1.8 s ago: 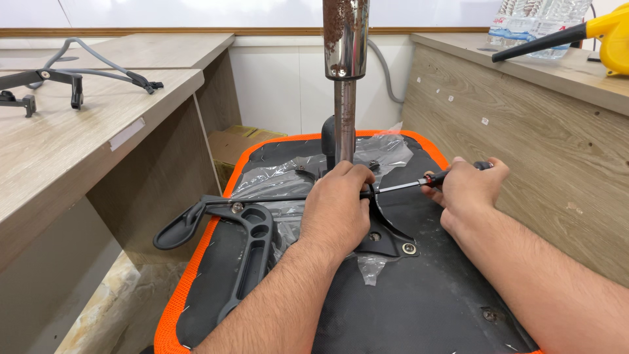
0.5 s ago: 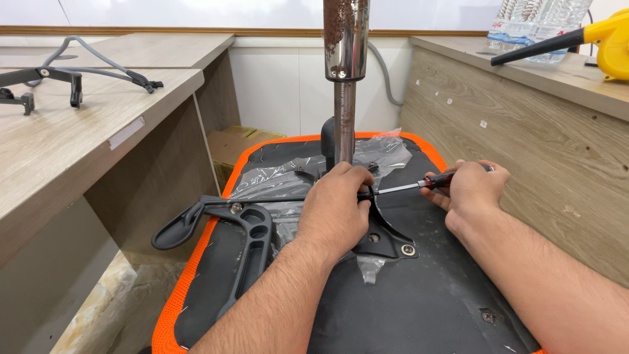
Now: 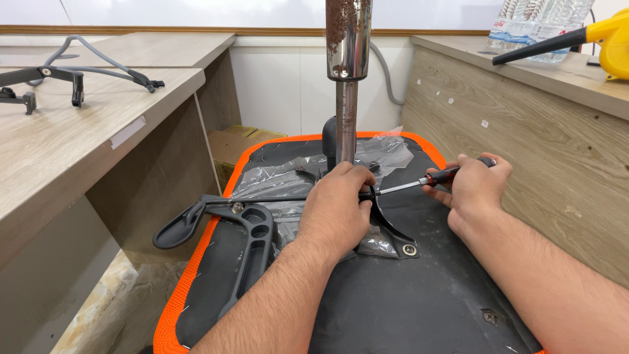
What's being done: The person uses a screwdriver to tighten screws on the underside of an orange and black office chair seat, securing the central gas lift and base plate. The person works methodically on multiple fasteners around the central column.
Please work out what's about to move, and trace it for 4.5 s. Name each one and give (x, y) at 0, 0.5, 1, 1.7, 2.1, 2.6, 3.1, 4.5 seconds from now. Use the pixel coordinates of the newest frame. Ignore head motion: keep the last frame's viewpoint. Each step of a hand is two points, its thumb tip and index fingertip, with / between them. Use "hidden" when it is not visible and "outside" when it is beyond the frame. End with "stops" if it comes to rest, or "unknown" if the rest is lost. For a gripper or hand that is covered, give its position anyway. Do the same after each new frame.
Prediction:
black and red screwdriver: (437, 177) (437, 182) (441, 155) (406, 212) (411, 210) (408, 199) (403, 202) (424, 190)
left hand: (366, 204)/(370, 184) (368, 205)/(371, 184) (374, 201)/(372, 189) (368, 204)/(370, 198) (370, 205)/(370, 200) (368, 197)/(366, 201) (369, 202)/(369, 199) (383, 198)/(379, 193)
right hand: (465, 158)/(481, 155) (466, 168)/(480, 166) (459, 126)/(492, 103) (368, 204)/(380, 198) (375, 202)/(381, 203) (389, 211)/(389, 177) (373, 190)/(373, 206) (466, 162)/(412, 162)

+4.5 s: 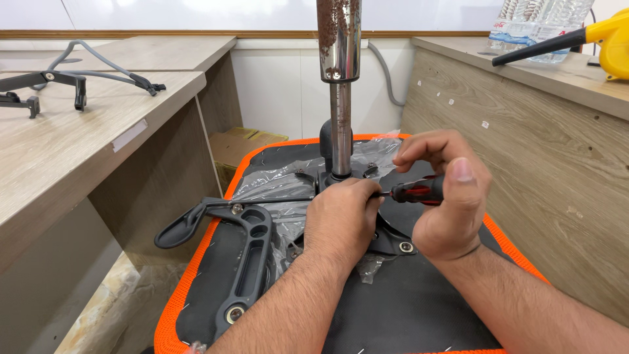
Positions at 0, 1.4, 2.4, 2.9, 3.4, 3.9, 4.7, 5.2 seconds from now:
black and red screwdriver: (418, 191) (420, 171) (404, 188) (395, 228) (427, 188) (396, 233) (419, 176) (415, 177)
left hand: (380, 199)/(376, 195) (383, 195)/(376, 190) (373, 199)/(366, 184) (366, 202)/(358, 192) (370, 204)/(361, 194) (378, 202)/(369, 196) (381, 194)/(371, 192) (376, 197)/(369, 197)
right hand: (458, 163)/(407, 163) (432, 136)/(415, 166) (424, 162)/(397, 178) (377, 222)/(370, 220) (476, 158)/(428, 160) (370, 230)/(371, 230) (448, 137)/(408, 158) (396, 148)/(386, 153)

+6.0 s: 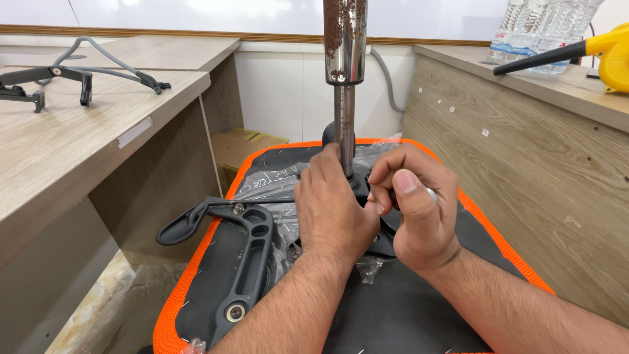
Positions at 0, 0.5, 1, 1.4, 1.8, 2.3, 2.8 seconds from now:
black and red screwdriver: (398, 197) (403, 187) (406, 206) (433, 174) (399, 162) (436, 167) (402, 189)
left hand: (371, 201)/(335, 149) (381, 215)/(342, 168) (360, 215)/(334, 166) (355, 166)/(335, 162) (366, 163)/(341, 164) (359, 178)/(342, 159) (381, 209)/(378, 204)
right hand: (398, 176)/(377, 182) (410, 158)/(379, 187) (410, 180)/(383, 201) (464, 123)/(419, 161) (407, 110)/(379, 155) (472, 133)/(420, 156) (439, 163)/(393, 168)

